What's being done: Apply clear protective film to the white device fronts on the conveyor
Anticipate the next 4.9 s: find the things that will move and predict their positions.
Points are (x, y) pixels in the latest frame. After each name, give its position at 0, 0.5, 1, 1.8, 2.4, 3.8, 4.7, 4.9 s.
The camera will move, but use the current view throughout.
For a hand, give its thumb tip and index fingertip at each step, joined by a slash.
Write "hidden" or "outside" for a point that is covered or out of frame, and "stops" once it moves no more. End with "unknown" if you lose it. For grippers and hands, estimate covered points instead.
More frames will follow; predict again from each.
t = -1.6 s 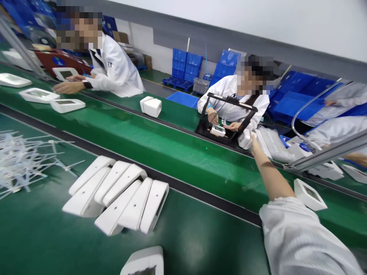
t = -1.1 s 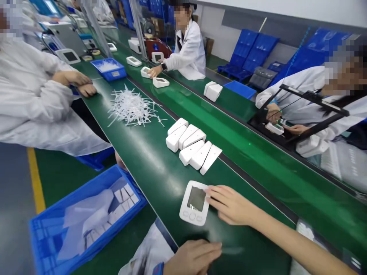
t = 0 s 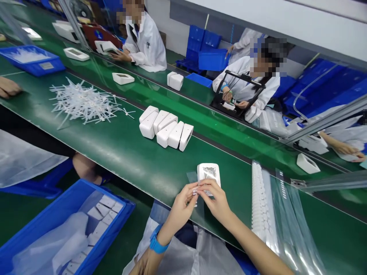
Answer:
clear film strip with white stickers: (197, 199) (196, 202) (194, 208) (191, 207) (193, 191) (194, 194) (196, 196) (196, 197)
left hand: (199, 195)/(200, 183) (200, 201)/(199, 189) (193, 206)/(197, 198) (186, 200)/(190, 192) (199, 188)/(200, 184) (202, 190)/(200, 183) (196, 199)/(195, 185) (198, 200)/(195, 184)
right hand: (200, 190)/(196, 191) (201, 199)/(197, 201) (200, 203)/(197, 205) (203, 207)/(200, 209) (207, 188)/(207, 192) (209, 188)/(208, 191) (206, 194)/(203, 194) (203, 195)/(199, 194)

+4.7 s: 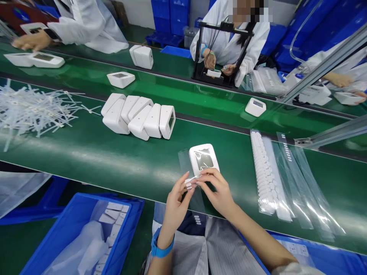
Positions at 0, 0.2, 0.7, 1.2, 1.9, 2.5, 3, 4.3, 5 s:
white device with screen: (204, 161) (204, 161) (204, 161) (204, 162) (204, 162) (203, 162) (203, 162) (210, 159) (223, 91)
left hand: (191, 189)/(188, 173) (193, 190)/(187, 172) (190, 191)/(191, 180) (201, 173)/(192, 163) (207, 172)/(194, 157) (207, 171)/(194, 156) (207, 172)/(194, 156) (195, 179)/(194, 165) unknown
right hand: (201, 182)/(197, 182) (196, 183)/(192, 184) (197, 190)/(195, 194) (216, 171)/(216, 174) (215, 171)/(216, 174) (215, 171)/(216, 175) (216, 171)/(217, 174) (226, 157)/(219, 149) (217, 79)/(221, 79)

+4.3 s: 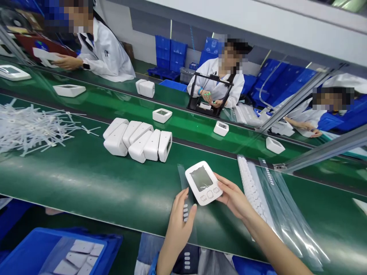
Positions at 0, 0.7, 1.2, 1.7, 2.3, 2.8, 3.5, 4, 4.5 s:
white device with screen: (203, 183) (213, 120) (223, 122) (223, 122) (223, 122) (223, 122) (223, 122) hidden hidden
white device with screen: (162, 115) (162, 115) (166, 114) (191, 137) (207, 186) (206, 182) stops
clear film strip with white stickers: (186, 212) hidden hidden (169, 205) (182, 209) (184, 212) (183, 209) (187, 202) (187, 203)
right hand: (218, 182)/(212, 174) (208, 113)/(211, 113) (166, 113)/(174, 114) (199, 143)/(197, 126) (208, 177)/(193, 184) (190, 209)/(186, 209) (190, 213)/(186, 217) (203, 192)/(202, 196) (203, 191)/(203, 196)

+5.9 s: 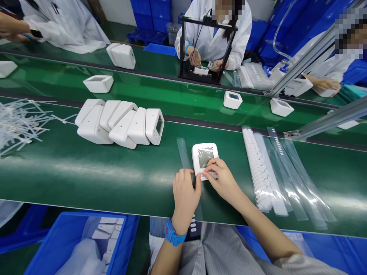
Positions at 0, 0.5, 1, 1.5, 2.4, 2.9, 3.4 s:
clear film strip with white stickers: (188, 183) (188, 185) (191, 188) (192, 189) (191, 176) stops
left hand: (197, 175)/(195, 176) (190, 188)/(187, 170) (191, 190)/(193, 176) (192, 190)/(195, 178) (208, 170)/(191, 157) stops
right hand: (205, 171)/(204, 175) (210, 171)/(208, 173) (195, 185)/(192, 188) (196, 185)/(192, 188) (218, 170)/(219, 175) stops

